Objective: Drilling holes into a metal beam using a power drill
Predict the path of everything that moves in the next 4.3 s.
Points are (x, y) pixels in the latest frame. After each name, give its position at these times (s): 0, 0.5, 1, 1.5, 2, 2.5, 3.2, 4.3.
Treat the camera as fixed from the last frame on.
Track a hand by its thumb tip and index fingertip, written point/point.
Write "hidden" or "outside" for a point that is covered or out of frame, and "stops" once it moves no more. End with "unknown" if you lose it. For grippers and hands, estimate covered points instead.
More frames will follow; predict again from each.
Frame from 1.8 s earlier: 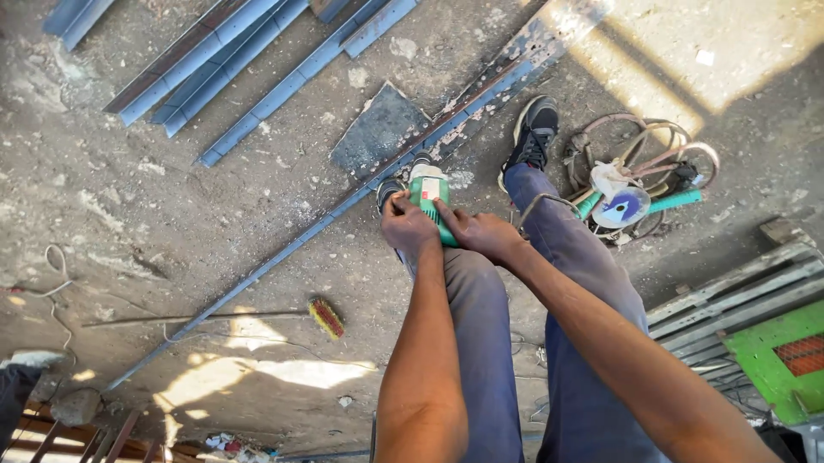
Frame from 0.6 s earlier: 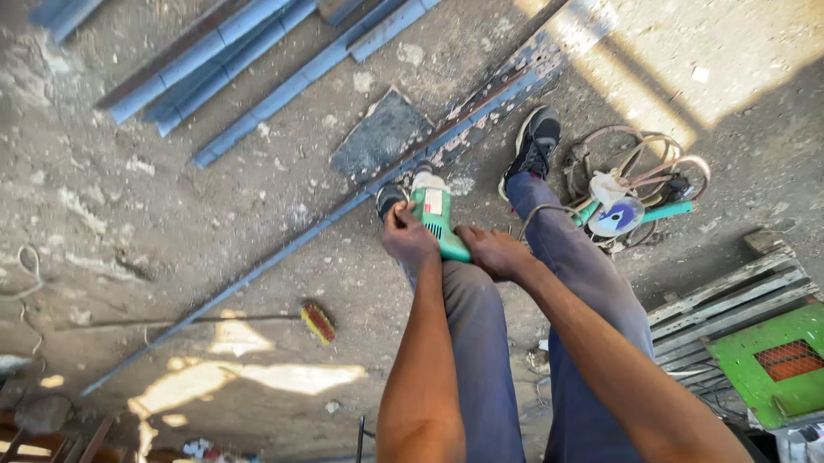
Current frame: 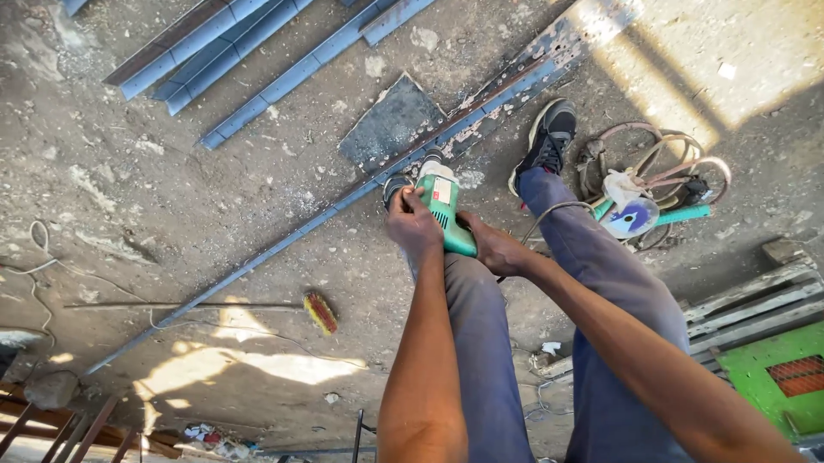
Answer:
right hand: (460, 263)/(454, 215) (470, 265)/(459, 210) (497, 246)/(464, 207) (492, 244)/(462, 205) (490, 247)/(455, 206) (489, 252)/(456, 207) (491, 249)/(454, 202) (495, 245)/(462, 198)

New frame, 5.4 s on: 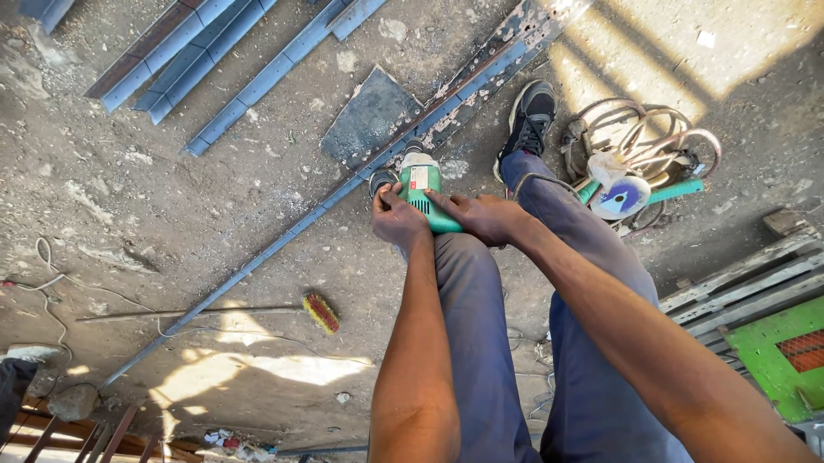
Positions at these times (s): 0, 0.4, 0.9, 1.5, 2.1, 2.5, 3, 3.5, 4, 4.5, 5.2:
green power drill: (421, 188) (421, 190) (426, 205) (462, 170) (464, 167) (468, 168) (474, 163) (472, 158) (468, 164) stops
left hand: (384, 192)/(393, 186) (385, 195)/(394, 189) (383, 211)/(388, 202) (422, 162)/(430, 154) (433, 159)/(440, 152) (432, 161)/(438, 153) (452, 155)/(451, 148) (444, 146)/(456, 134) (436, 163)/(447, 156) (437, 172)/(448, 166) (436, 183)/(446, 174)
right hand: (471, 228)/(429, 190) (472, 226)/(429, 191) (470, 257)/(432, 215) (480, 234)/(478, 176) (481, 229)/(479, 175) (486, 228)/(483, 173) (498, 222)/(491, 162) (484, 219)/(486, 159) (486, 228)/(481, 168) (498, 228)/(482, 174) (508, 217)/(482, 177)

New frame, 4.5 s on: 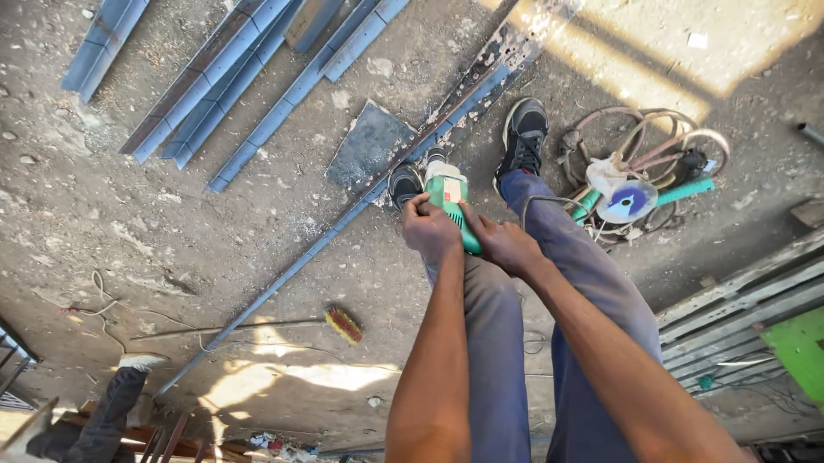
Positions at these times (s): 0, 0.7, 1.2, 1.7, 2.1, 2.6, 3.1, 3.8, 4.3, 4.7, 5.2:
left hand: (420, 207)/(430, 201) (420, 216)/(429, 208) (436, 210)/(442, 209) (435, 207)/(444, 207) stops
right hand: (483, 255)/(464, 205) (491, 244)/(464, 207) (487, 249)/(460, 211) (488, 246)/(462, 207) (492, 242)/(461, 202) (493, 241)/(463, 203) (495, 240)/(463, 201) (495, 235)/(463, 199) stops

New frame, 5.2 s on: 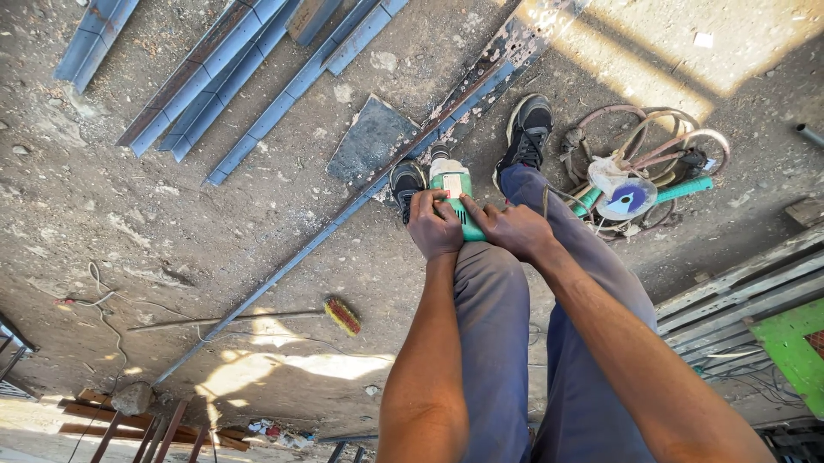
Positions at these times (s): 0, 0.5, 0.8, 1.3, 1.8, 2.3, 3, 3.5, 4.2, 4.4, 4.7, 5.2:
green power drill: (452, 192) (455, 192) (454, 191) (454, 190) (455, 192) (458, 195) (459, 214) (489, 195) (488, 175) stops
left hand: (437, 199)/(445, 198) (438, 200)/(447, 198) (439, 199)/(447, 196) (439, 200)/(447, 196) (440, 200)/(447, 197) (439, 201)/(446, 199) (435, 210)/(436, 208) (504, 185)/(458, 176) (494, 172)/(460, 157) stops
right hand: (498, 229)/(467, 195) (501, 228)/(468, 194) (502, 228)/(469, 194) (501, 224)/(467, 192) (508, 222)/(469, 193) (510, 226)/(468, 197) (493, 248)/(466, 216) (516, 252)/(509, 198) (503, 236)/(506, 179) stops

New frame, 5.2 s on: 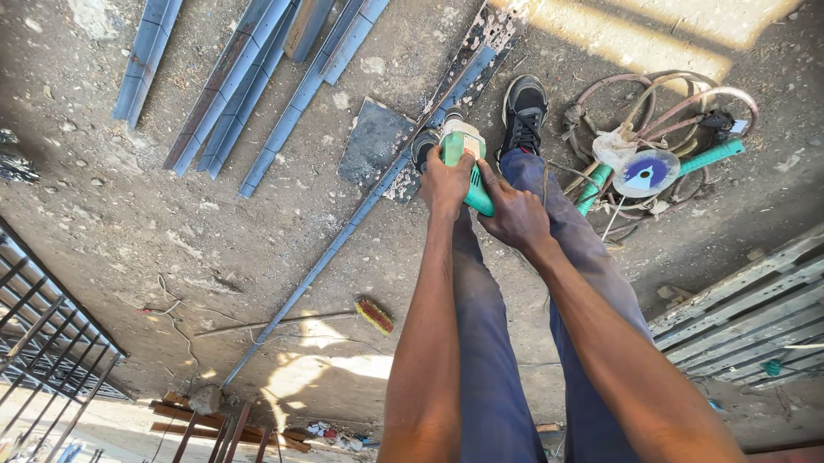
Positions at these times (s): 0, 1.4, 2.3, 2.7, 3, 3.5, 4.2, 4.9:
left hand: (470, 156)/(441, 147) (425, 153)/(431, 142) (426, 148)/(443, 141) (427, 146)/(446, 143) (431, 147)/(448, 145) (427, 149)/(446, 147) (423, 166)/(438, 162) (420, 159)/(438, 156)
right hand: (485, 216)/(481, 159) (490, 210)/(480, 153) (486, 208)/(484, 146) (483, 211)/(483, 150) (484, 212)/(484, 153) (486, 216)/(483, 155) (509, 199)/(479, 155) (504, 195)/(478, 153)

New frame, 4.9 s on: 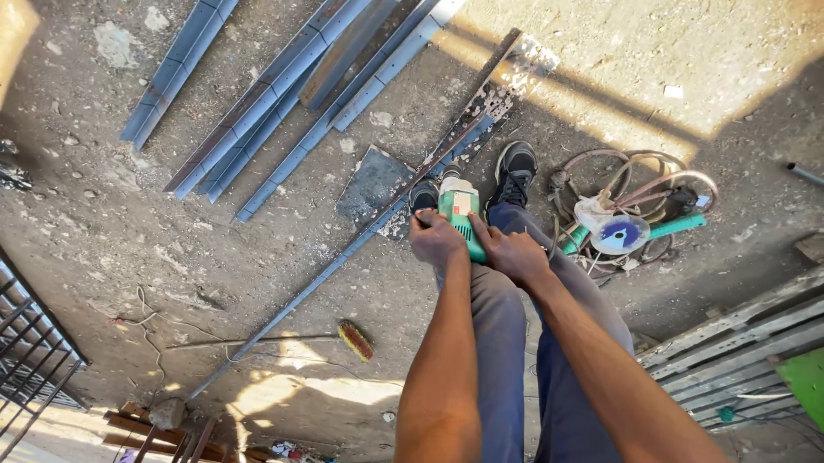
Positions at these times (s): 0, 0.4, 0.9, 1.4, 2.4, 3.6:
left hand: (419, 215)/(435, 213) (451, 199)/(448, 205) (449, 199)/(449, 206) (447, 201)/(447, 211) (446, 204)/(446, 210) (440, 206)/(443, 211)
right hand: (493, 256)/(472, 216) (492, 253)/(471, 212) (494, 251)/(471, 210) (498, 249)/(471, 210) (492, 242)/(496, 240) (489, 239)/(492, 235)

